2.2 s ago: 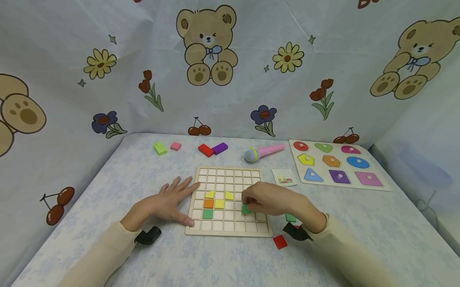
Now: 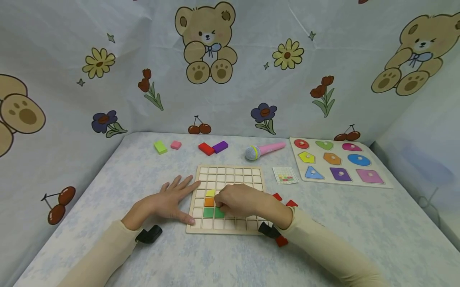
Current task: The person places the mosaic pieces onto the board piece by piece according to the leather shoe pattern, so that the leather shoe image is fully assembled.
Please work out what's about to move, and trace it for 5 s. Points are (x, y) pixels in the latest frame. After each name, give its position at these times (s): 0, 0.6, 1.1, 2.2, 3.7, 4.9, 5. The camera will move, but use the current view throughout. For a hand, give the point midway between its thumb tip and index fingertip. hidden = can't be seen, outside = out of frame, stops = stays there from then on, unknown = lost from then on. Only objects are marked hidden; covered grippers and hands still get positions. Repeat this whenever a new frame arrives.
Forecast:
green square tile: (219, 214) (227, 203) (230, 203) stops
red square tile: (277, 197) (277, 197) (277, 197) (277, 197) (277, 197) (269, 194) (263, 197)
right hand: (224, 212) (231, 201) (236, 202) (242, 212) (292, 206) (273, 199) (267, 200)

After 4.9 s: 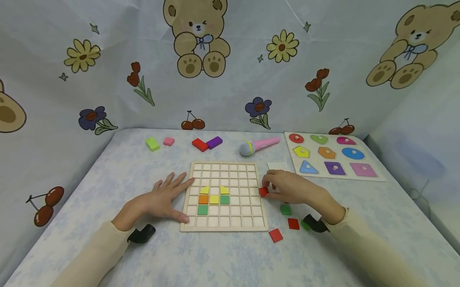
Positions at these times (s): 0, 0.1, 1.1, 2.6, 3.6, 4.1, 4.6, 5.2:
red square tile: (263, 191) (258, 194) (216, 208) stops
red square tile: (276, 235) (276, 235) (276, 235) (276, 235) (275, 231) (249, 216) (226, 209) (225, 209)
right hand: (267, 196) (262, 197) (221, 209) (270, 226) (281, 233) (255, 218) (234, 211) (247, 215)

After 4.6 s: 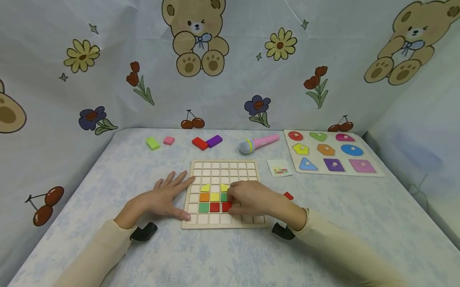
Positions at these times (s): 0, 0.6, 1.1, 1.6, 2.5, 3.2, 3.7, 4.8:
lime green square tile: hidden hidden hidden (306, 218) (251, 198) (236, 204) stops
right hand: (234, 209) (248, 212) (297, 220) (307, 221) (255, 197) (239, 202) (238, 203) (263, 205)

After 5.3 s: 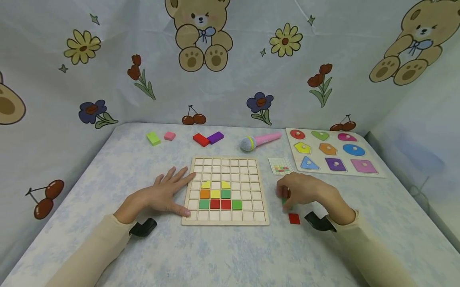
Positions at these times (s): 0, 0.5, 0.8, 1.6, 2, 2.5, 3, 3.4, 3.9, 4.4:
green square tile: (284, 202) (285, 204) (285, 205) (285, 204) (284, 204) (253, 196) (249, 201) (249, 205) stops
right hand: (285, 207) (288, 208) (288, 208) (289, 208) (288, 208) (256, 199) (252, 201) (252, 206) (255, 207) (261, 209)

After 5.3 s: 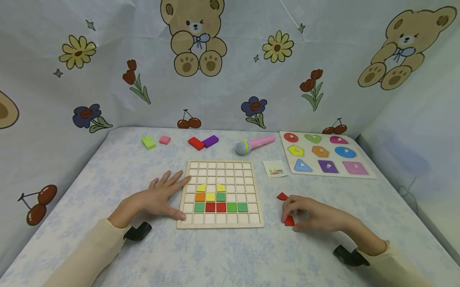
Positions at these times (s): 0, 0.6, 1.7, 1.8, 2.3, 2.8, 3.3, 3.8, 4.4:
red square tile: (289, 221) (281, 216) (231, 198) stops
red quarter-circle tile: (282, 196) (282, 196) (282, 196) (282, 196) (282, 196) (282, 196) (285, 198) (274, 193) (261, 187)
right hand: (291, 228) (282, 222) (232, 200) (232, 201) (235, 199) (263, 193) (282, 196) (273, 194) (261, 187)

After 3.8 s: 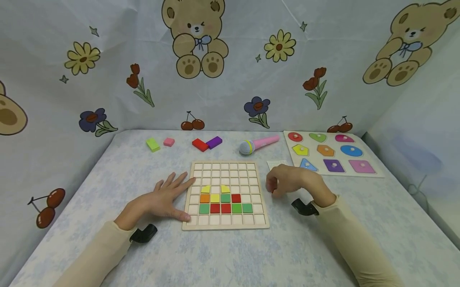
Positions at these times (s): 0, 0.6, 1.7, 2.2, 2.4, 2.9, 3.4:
red quarter-circle tile: (278, 193) (265, 187) (245, 195) (242, 191) (244, 191) (244, 187) hidden
right hand: (277, 194) (265, 188) (247, 196) (244, 194) stops

